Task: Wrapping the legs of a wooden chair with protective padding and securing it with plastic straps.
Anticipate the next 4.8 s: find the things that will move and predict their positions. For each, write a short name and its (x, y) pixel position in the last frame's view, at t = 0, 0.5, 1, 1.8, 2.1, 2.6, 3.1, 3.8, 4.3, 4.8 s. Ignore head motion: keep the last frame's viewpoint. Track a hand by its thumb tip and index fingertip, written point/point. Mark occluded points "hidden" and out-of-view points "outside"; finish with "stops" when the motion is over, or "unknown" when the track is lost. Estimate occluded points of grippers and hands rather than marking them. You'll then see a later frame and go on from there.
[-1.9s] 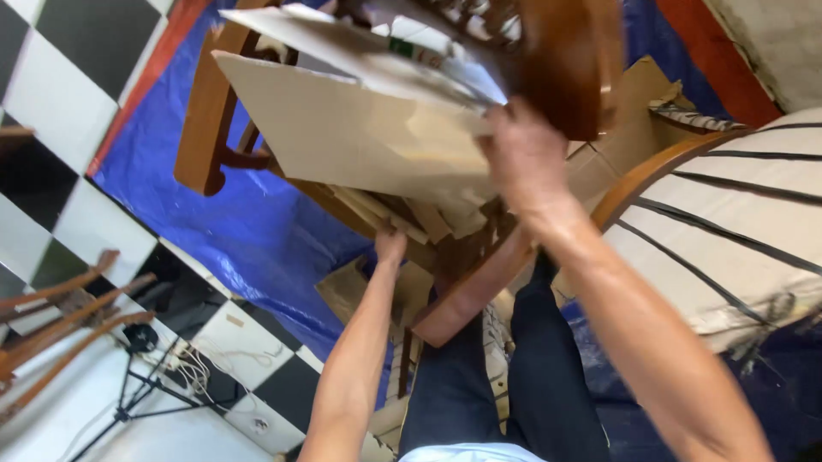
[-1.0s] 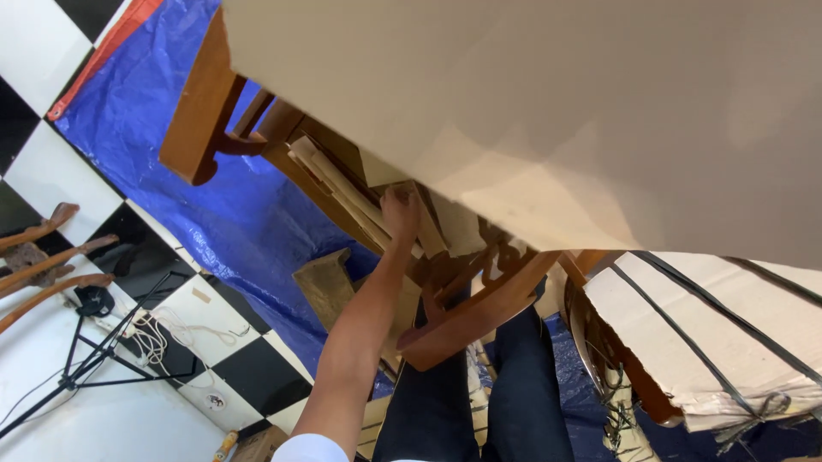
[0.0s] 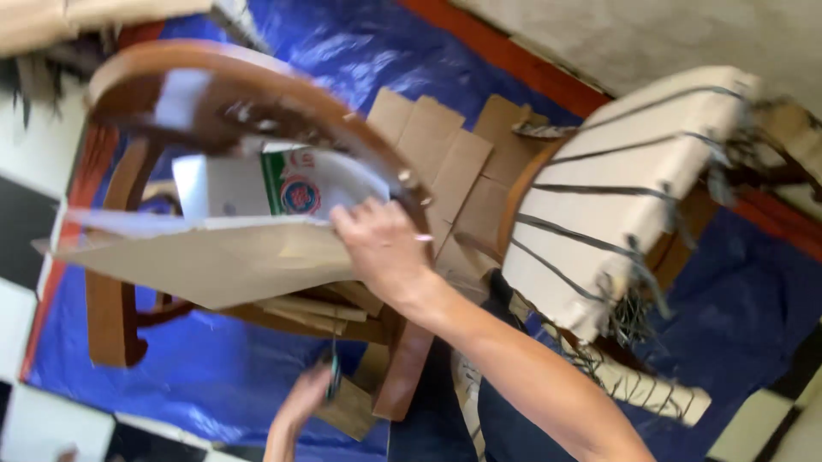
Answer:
large tan cardboard sheet: (218, 261) (268, 310) stops
teal-handled scissors: (334, 368) (418, 381) (667, 275) (592, 202) (557, 170) (554, 141) (535, 147) (634, 193) (786, 225) outside
left hand: (332, 368)/(338, 370) (469, 435)/(446, 372) (753, 330)/(713, 270) (493, 133)/(502, 135) (498, 167)/(501, 163) (504, 177)/(509, 175) (505, 177)/(510, 178) (590, 188)/(589, 187) (772, 212)/(766, 213) (688, 223)/(679, 214)
right hand: (350, 231)/(348, 227) (554, 353)/(559, 350) (718, 325)/(694, 308) (627, 210)/(621, 227) (592, 179)/(589, 191) (571, 134)/(602, 154) (548, 142)/(577, 158) (630, 209)/(626, 202) (775, 227)/(789, 227) outside

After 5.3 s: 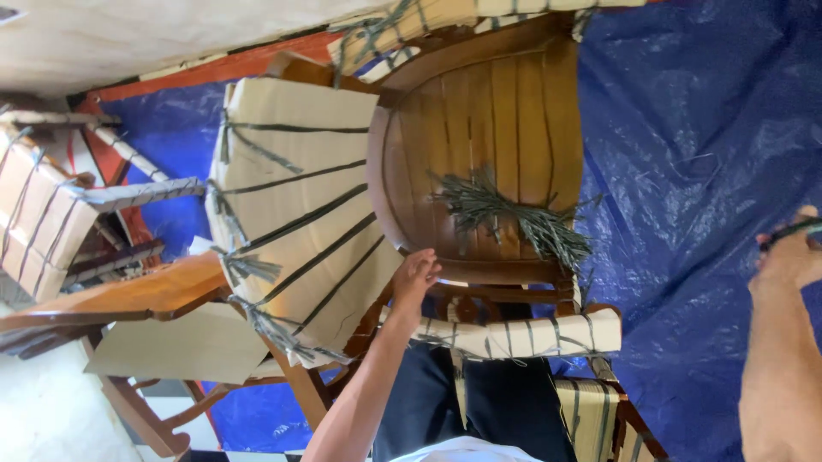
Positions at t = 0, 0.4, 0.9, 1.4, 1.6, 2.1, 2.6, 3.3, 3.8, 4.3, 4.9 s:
teal-handled scissors: (796, 231) (794, 217) (495, 286) (269, 345) (272, 312) (319, 294) (275, 312) hidden hidden hidden hidden
bundle of dark plastic straps: (514, 214) (514, 214) (514, 214) (514, 214) (514, 214) (514, 214) (514, 214) (514, 214) (525, 199) (629, 311) (532, 356)
wooden armchair with padded back and arms: (456, 167) (456, 167) (456, 167) (456, 167) (456, 167) (456, 167) (456, 167) (483, 153) (469, 144) (467, 145) (457, 146)
left hand: (428, 260)/(431, 254) (432, 260)/(434, 253) (472, 319)/(467, 285) (258, 332)/(273, 329) (256, 302)/(268, 306) (318, 291)/(322, 287) (197, 288)/(191, 287) (439, 18)/outside outside (433, 4)/outside outside/(382, 7)
right hand: (808, 210)/(787, 228) (777, 219)/(762, 240) (493, 318)/(502, 310) (399, 369)/(395, 361) (416, 361)/(414, 351) (492, 359)/(486, 354) (635, 334)/(614, 332) (559, 328)/(536, 317) (530, 201)/(559, 173) (649, 315)/(672, 297) (527, 339)/(506, 339)

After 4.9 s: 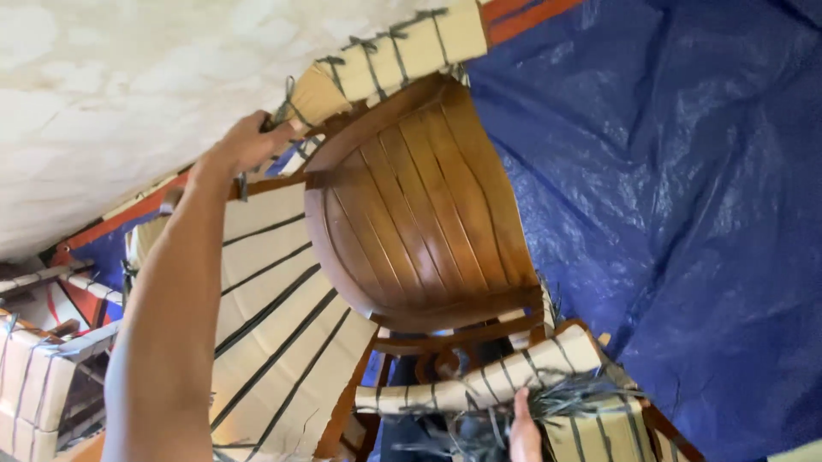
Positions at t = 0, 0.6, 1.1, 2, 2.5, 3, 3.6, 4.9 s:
bundle of dark plastic straps: (546, 404) (596, 407) (634, 252) (550, 148) (573, 142) (584, 83) (464, 113) (652, 290)
wooden armchair with padded back and arms: (405, 218) (416, 233) (386, 226) (385, 248) (408, 253) (404, 252) (371, 243) (447, 145)
left hand: (297, 131)/(274, 142) (250, 196)/(243, 194) (189, 220)/(211, 237) (224, 284)/(247, 291) (240, 268)/(261, 276) (222, 254)/(243, 273) (203, 262)/(228, 273) (144, 301)/(172, 296)
right hand: (524, 391)/(508, 395) (611, 376)/(590, 376) (629, 212)/(628, 207) (517, 118)/(540, 130) (535, 112)/(568, 121) (563, 116)/(586, 130) (432, 112)/(429, 111) (712, 238)/(682, 225)

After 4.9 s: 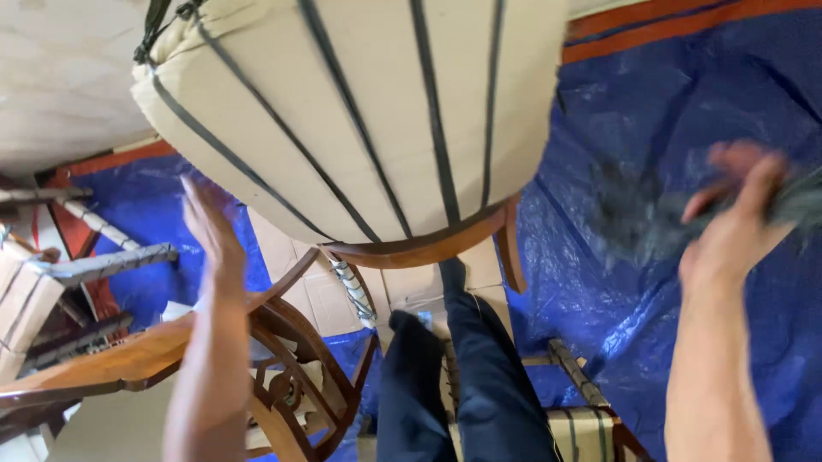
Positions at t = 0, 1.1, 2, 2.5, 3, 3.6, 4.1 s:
bundle of dark plastic straps: (706, 212) (631, 282) (604, 271) (528, 320) (501, 326) stops
left hand: (184, 179)/(209, 182) (539, 387)/(538, 386) (524, 313)/(523, 301) (250, 383)/(253, 379) (297, 342)/(284, 347) (304, 329)/(280, 350) (292, 358)/(293, 349)
right hand: (774, 166)/(741, 160) (616, 259)/(611, 264) (578, 270)/(575, 268) (500, 332)/(500, 311) (483, 337)/(482, 318) stops

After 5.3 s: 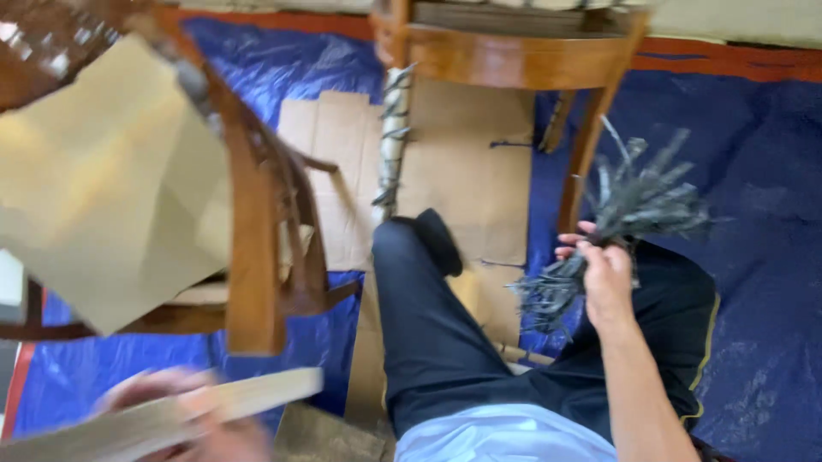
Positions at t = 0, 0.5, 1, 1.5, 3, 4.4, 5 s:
bundle of dark plastic straps: (614, 231) (600, 218) (586, 220) (585, 226) (406, 105) (340, 127) (340, 127)
folded cardboard padding strip: hidden (543, 187) (522, 183) (526, 185) (317, 249) (470, 168) (603, 130)
right hand: (581, 244)/(579, 226) (587, 233)/(580, 222) (586, 237)/(580, 228) (583, 238)/(577, 231) (425, 129)/(415, 106) (620, 170)/(612, 159) (628, 108)/(626, 106)

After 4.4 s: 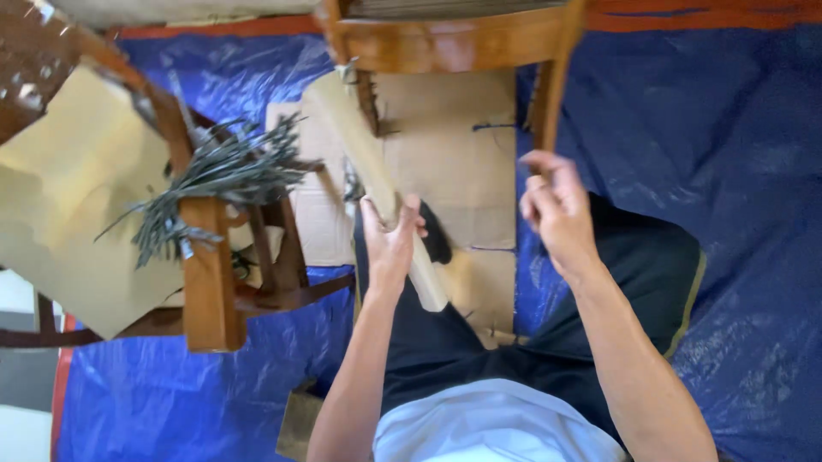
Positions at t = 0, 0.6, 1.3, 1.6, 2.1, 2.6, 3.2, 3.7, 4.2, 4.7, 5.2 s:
bundle of dark plastic straps: (212, 180) (212, 180) (212, 180) (212, 180) (212, 180) outside (417, 221) (473, 187) stops
folded cardboard padding strip: (379, 193) (559, 116) (540, 105) (557, 95) (554, 72) (521, 160) (496, 101) (486, 74) (493, 68) (489, 47) (493, 35)
left hand: (415, 198)/(400, 190) (571, 140)/(544, 132) (537, 137)/(527, 126) (525, 120)/(505, 104) (13, 147)/(16, 190) outside (421, 215)/(388, 220) (521, 125)/(476, 108) (524, 114)/(480, 101) (518, 65)/(472, 62) (512, 46)/(466, 33)
right hand: (533, 183)/(525, 172) (571, 98)/(574, 94) (554, 92)/(554, 74) (538, 84)/(551, 78) (544, 46)/(548, 50) (506, 140)/(521, 155) (480, 93)/(479, 100) (466, 85)/(472, 92) (479, 25)/(471, 50) (475, 34)/(468, 49) (507, 29)/(496, 23)

